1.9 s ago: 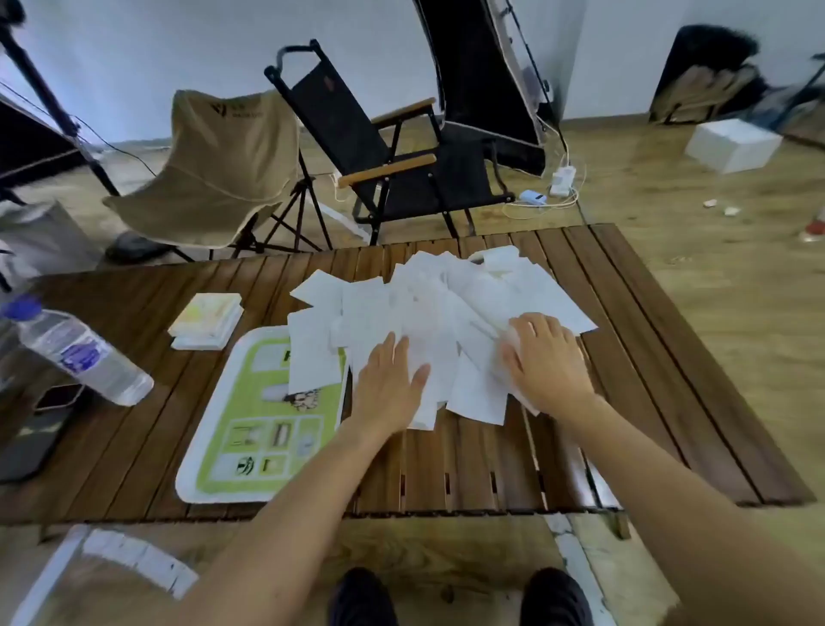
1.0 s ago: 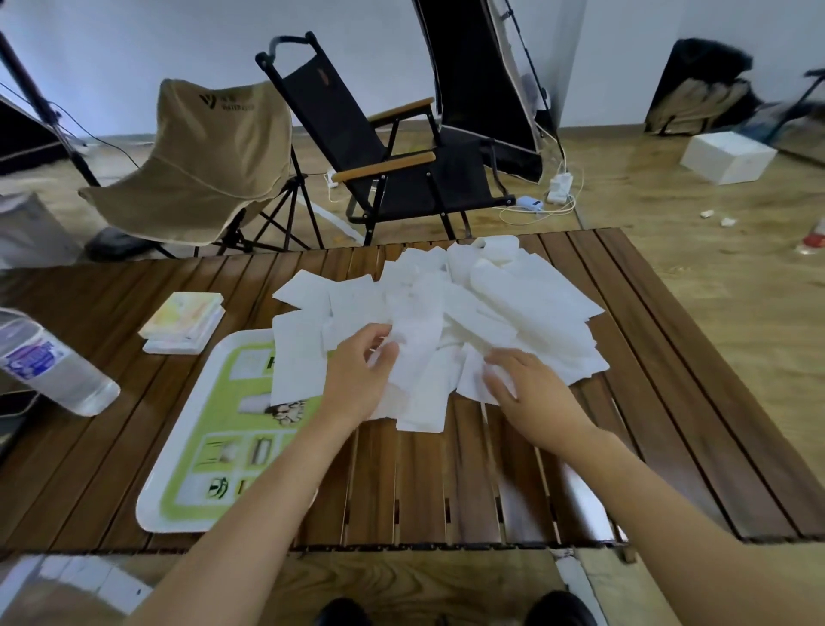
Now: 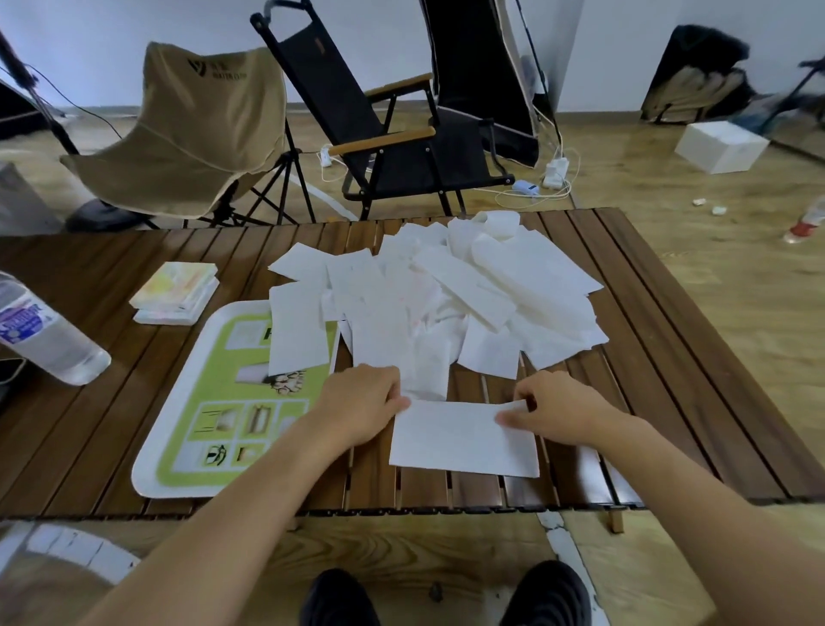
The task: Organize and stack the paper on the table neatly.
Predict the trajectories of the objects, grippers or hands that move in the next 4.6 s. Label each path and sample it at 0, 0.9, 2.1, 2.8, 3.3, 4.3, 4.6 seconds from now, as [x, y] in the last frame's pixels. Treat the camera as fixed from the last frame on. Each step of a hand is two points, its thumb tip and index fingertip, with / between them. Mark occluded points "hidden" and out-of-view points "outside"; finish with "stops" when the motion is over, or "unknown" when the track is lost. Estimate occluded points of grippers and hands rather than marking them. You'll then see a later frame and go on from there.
long white tissue: [432, 361] [452, 349] [482, 440] [482, 440] [482, 440] [482, 440] hidden
square white tissue: [380, 333] [380, 333] [380, 333] [462, 397] [602, 370] [570, 426] [570, 426]
long white tissue: [490, 346] [490, 346] [490, 346] [490, 346] [490, 346] [481, 395] [468, 432]
left hand: [409, 394]/[391, 395] [434, 368]/[420, 365] [378, 375]/[368, 363] [448, 425]/[441, 426] [461, 349]/[445, 355] [440, 357]/[428, 369] [421, 399]/[403, 415]
right hand: [495, 413]/[528, 419] [476, 369]/[485, 374] [482, 447]/[486, 429] [453, 369]/[487, 403] [595, 389]/[604, 402] [509, 373]/[537, 396] [502, 408]/[538, 430]

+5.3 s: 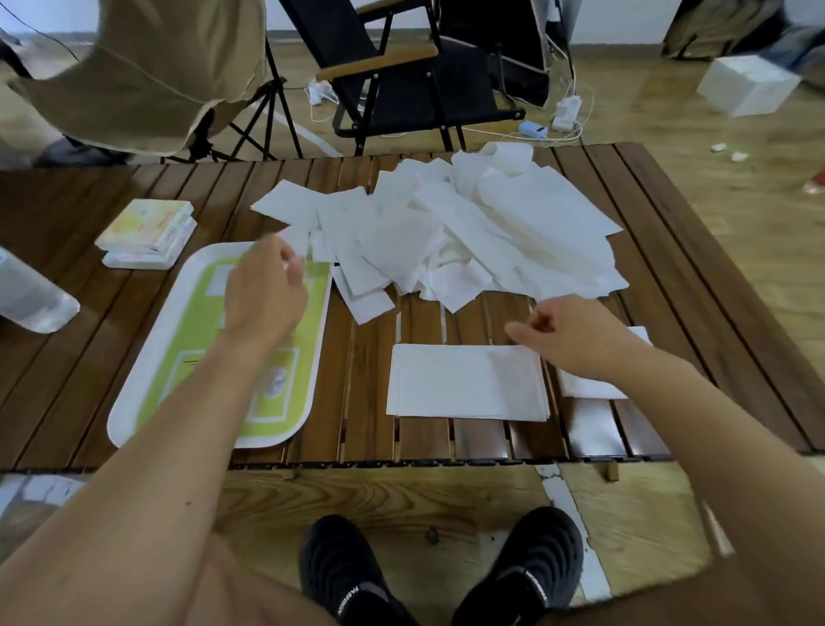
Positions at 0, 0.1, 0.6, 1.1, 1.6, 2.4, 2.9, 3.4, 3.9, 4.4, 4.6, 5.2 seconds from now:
long white tissue: [291, 245] [334, 200] [476, 366] [461, 377] [459, 380] [459, 380] hidden hidden hidden hidden hidden hidden
long white tissue: [352, 241] [352, 241] [352, 241] [352, 241] [387, 244] [461, 317] [471, 369] [480, 368] stops
square white tissue: [365, 298] [365, 298] [365, 298] [365, 298] [365, 298] [365, 298] [365, 298] [387, 297] [469, 322] [481, 304] [495, 303] [641, 322]
left hand: [296, 256]/[293, 262] [344, 222]/[344, 224] [427, 338]/[419, 352] [398, 325]/[377, 336] [342, 247]/[344, 243] [403, 291]/[396, 310] [406, 368]/[376, 393] [392, 289]/[387, 296] [445, 300]/[453, 316] [455, 313]/[459, 323] [459, 315]/[476, 322] [435, 312]/[416, 331]
right hand: [504, 325]/[530, 341] [498, 305]/[514, 300] [526, 352]/[567, 369] [513, 366]/[549, 393] [523, 343]/[549, 369] [502, 319]/[517, 337] [505, 349]/[533, 348] [490, 334]/[502, 325] [480, 334]/[488, 340] [478, 304]/[466, 326] [474, 310]/[476, 348] [623, 337]/[646, 360]

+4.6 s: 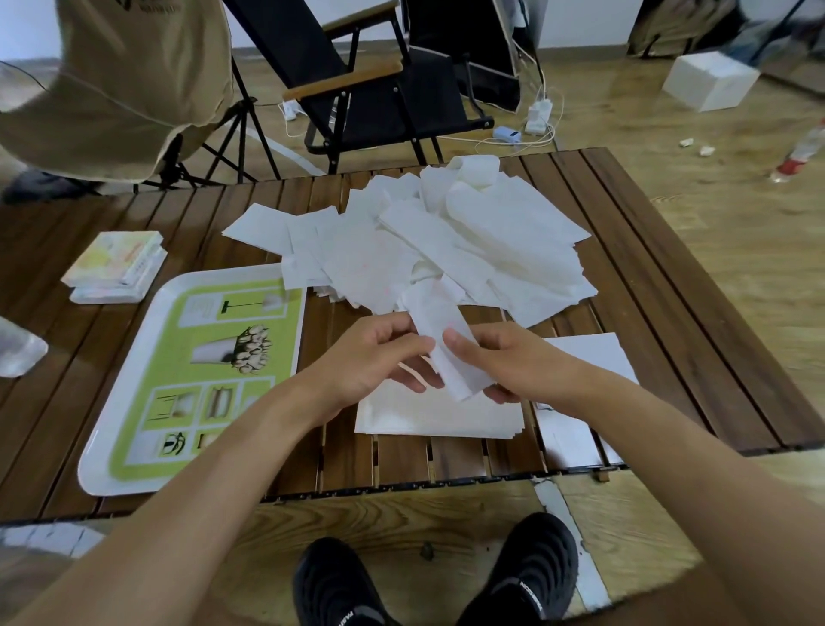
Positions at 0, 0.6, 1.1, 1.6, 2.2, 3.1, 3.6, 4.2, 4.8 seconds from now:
square white tissue: [446, 338] [585, 352] [602, 374] [602, 374] [602, 374] hidden hidden hidden hidden
square white tissue: [366, 267] [366, 267] [366, 267] [399, 294] [557, 346] [590, 369] [604, 354] [604, 354] hidden
square white tissue: [431, 300] [431, 300] [431, 300] [431, 300] [431, 300] [436, 299] [451, 336] [509, 343] [602, 366]
left hand: [429, 338]/[446, 343] [408, 333]/[389, 353] [406, 309]/[369, 291] [410, 296]/[402, 308] [399, 324]/[401, 319] [420, 291]/[418, 292] [422, 304]/[428, 304] [435, 321]/[446, 319] [418, 323]/[409, 325]
right hand: [442, 332]/[447, 368] [592, 348]/[615, 370] [632, 321]/[661, 354] [500, 331]/[511, 311] [567, 342]/[595, 363] [594, 357]/[629, 377] [464, 359]/[481, 309] [518, 333]/[559, 356] [593, 351]/[634, 349]

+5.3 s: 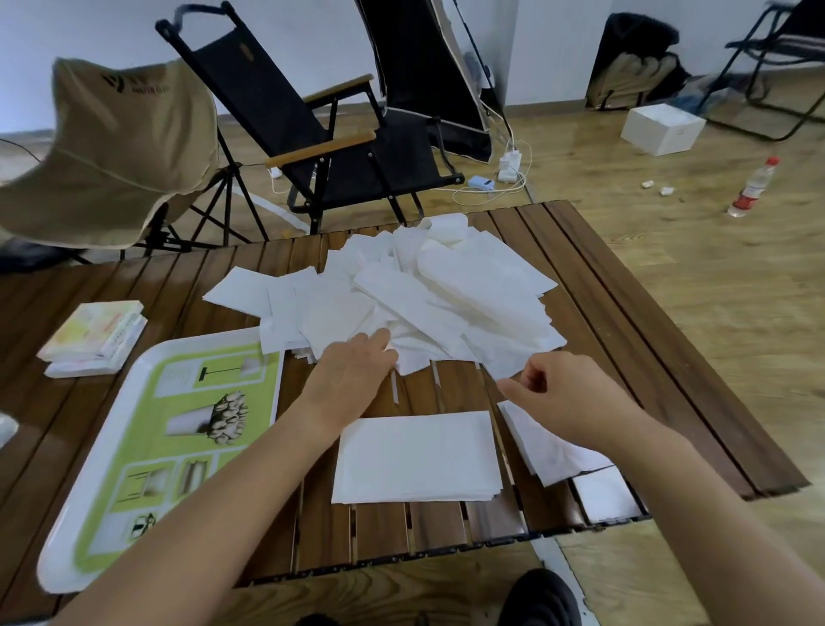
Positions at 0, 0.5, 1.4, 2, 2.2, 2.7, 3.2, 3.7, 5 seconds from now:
long white tissue: [383, 329] [387, 351] [414, 411] [416, 457] [416, 456] [416, 456] [416, 456] hidden hidden
long white tissue: hidden hidden [327, 316] [327, 316] [327, 316] [328, 332] [401, 466] [424, 464] [420, 463]
long white tissue: hidden hidden hidden hidden hidden hidden [323, 321] [323, 321] [372, 372]
left hand: [379, 364]/[386, 361] [351, 321]/[364, 320] [358, 389]/[346, 430] [349, 403]/[327, 424] [349, 338]/[326, 330] [336, 326]/[319, 341] [401, 463]/[353, 479] [373, 416]/[327, 435] [378, 383]/[357, 415]
right hand: [501, 379]/[530, 399] [438, 383]/[431, 387] [457, 384]/[483, 414] [470, 413]/[504, 421] [473, 392]/[503, 413] [444, 362]/[474, 389] [437, 443]/[424, 347] [453, 424]/[509, 434] [447, 409]/[447, 376]

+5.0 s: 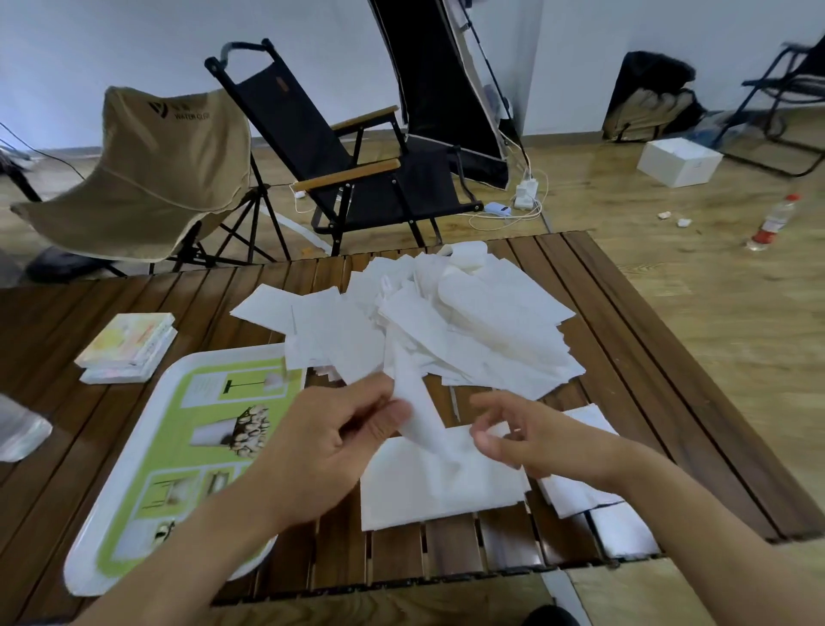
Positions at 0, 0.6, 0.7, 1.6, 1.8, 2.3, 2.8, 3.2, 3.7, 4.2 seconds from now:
long white tissue: [415, 398] [419, 423] [427, 448] [420, 492] [423, 479] [424, 498] [424, 498] [424, 498] [424, 498] hidden
long white tissue: [355, 338] [355, 338] [355, 338] [355, 338] [355, 338] [355, 338] [348, 348] [414, 398] [433, 468] [431, 491]
left hand: [406, 406]/[387, 436] [363, 405]/[383, 408] [366, 420]/[378, 439] [368, 435]/[362, 453] [367, 444]/[362, 461] [361, 398]/[348, 379] [354, 370]/[353, 369] [345, 364]/[361, 362] [374, 470]/[366, 486] [319, 385]/[318, 380]
right hand: [469, 433]/[467, 401] [495, 394]/[484, 428] [495, 411]/[500, 431] [468, 473]/[482, 458] [484, 446]/[517, 455] [488, 441]/[507, 447] [474, 412]/[494, 432] [453, 389]/[436, 425] [478, 437]/[517, 450] [492, 417]/[508, 424]

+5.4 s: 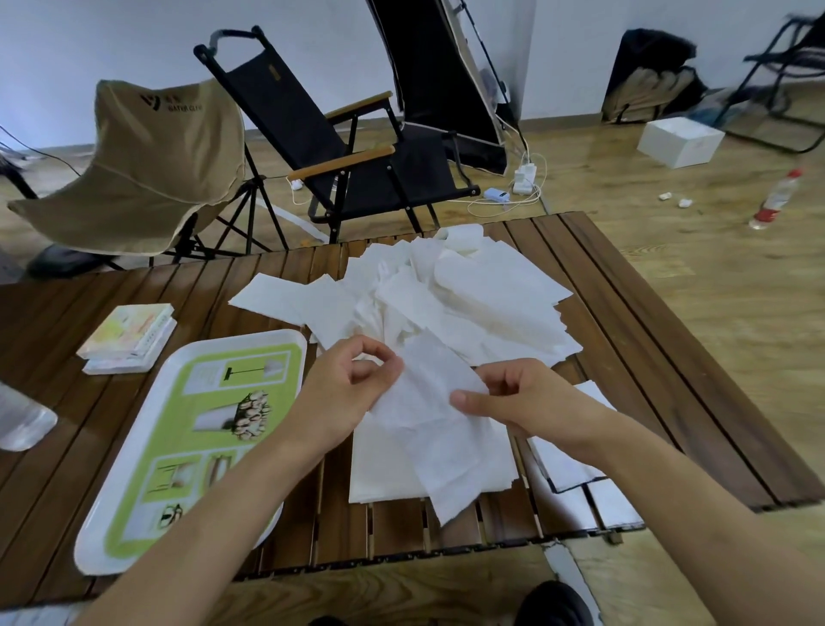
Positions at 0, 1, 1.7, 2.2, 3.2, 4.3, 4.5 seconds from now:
square white tissue: [432, 419] [449, 405] [465, 412] [572, 442] [562, 447] stops
square white tissue: hidden hidden hidden [384, 340] [392, 356] [442, 391] [492, 389]
left hand: [401, 355]/[395, 361] [398, 383]/[412, 375] [412, 394]/[423, 376] [383, 389]/[391, 384] [367, 331]/[371, 341] [415, 358]/[426, 362] [430, 379]/[434, 385]
right hand: [453, 399]/[459, 410] [474, 364]/[467, 386] [496, 391]/[504, 391] [584, 410]/[593, 418] [540, 346]/[544, 338] [465, 366]/[481, 385] [507, 365]/[536, 389]

